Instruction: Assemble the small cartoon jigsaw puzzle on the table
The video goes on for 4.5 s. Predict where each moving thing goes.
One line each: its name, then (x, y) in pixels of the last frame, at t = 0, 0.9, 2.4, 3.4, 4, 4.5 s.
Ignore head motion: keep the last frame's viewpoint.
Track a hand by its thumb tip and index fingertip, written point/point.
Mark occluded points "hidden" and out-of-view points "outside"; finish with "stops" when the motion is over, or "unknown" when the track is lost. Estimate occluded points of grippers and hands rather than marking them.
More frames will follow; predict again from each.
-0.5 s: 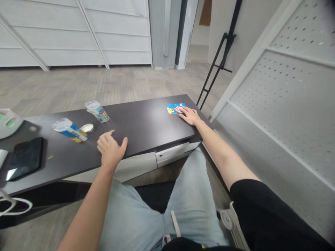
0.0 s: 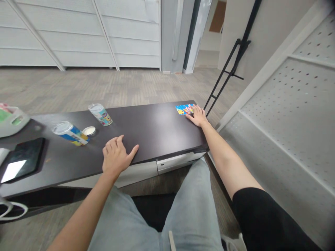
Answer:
teal and pink puzzle tube: (101, 115) (102, 118) (136, 129) (137, 131) (141, 121) (149, 119)
left hand: (135, 144)/(126, 133) (120, 125)/(112, 121) (138, 139)/(139, 137) (137, 138)/(133, 122) (141, 122)/(136, 109) (151, 121)/(150, 108)
right hand: (186, 116)/(189, 108) (167, 137)/(170, 128) (170, 134)/(173, 123) stops

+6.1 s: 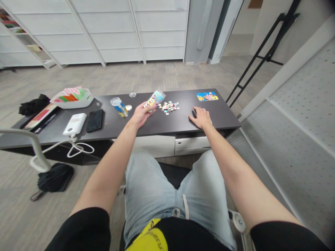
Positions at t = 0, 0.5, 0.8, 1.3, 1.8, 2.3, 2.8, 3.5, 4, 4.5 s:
teal and pink puzzle tube: (154, 100) (148, 109) (149, 117) (143, 102) (139, 97) stops
pile of small jigsaw pieces: (169, 107) (169, 107) (169, 107) (169, 107) (169, 107) (172, 106) (175, 105) (169, 107) (165, 104) (166, 105)
left hand: (158, 105)/(153, 101) (155, 118)/(150, 109) (155, 121)/(149, 111) (149, 108)/(143, 103) (153, 104)/(143, 98) (178, 112)/(168, 101) (173, 102)/(173, 103) (166, 86)/(167, 95) (161, 83)/(167, 94) (166, 93)/(167, 98)
right hand: (189, 116)/(191, 108) (190, 116)/(193, 111) (190, 116)/(192, 111) (190, 115)/(192, 111) (190, 115)/(191, 111) (189, 115)/(191, 111) (177, 110)/(179, 102) (172, 102)/(174, 102) (167, 117)/(163, 104) (167, 106)/(166, 106)

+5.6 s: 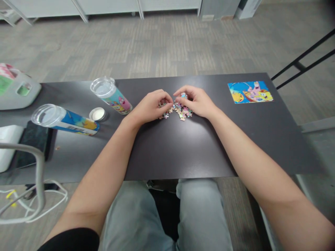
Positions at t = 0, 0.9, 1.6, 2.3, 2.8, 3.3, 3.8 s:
red and blue jigsaw piece: hidden hidden hidden (179, 91) (174, 100) (169, 131) (169, 131)
left hand: (174, 107)/(171, 107) (177, 102)/(168, 99) (175, 103)/(172, 99) (176, 103)/(173, 95) (169, 97)/(169, 91) (177, 96)/(170, 93) (181, 105)/(175, 99)
right hand: (175, 100)/(173, 99) (177, 98)/(174, 93) (173, 103)/(176, 103) (177, 95)/(176, 87) (171, 106)/(176, 99) (169, 106)/(173, 103) (172, 96)/(179, 101)

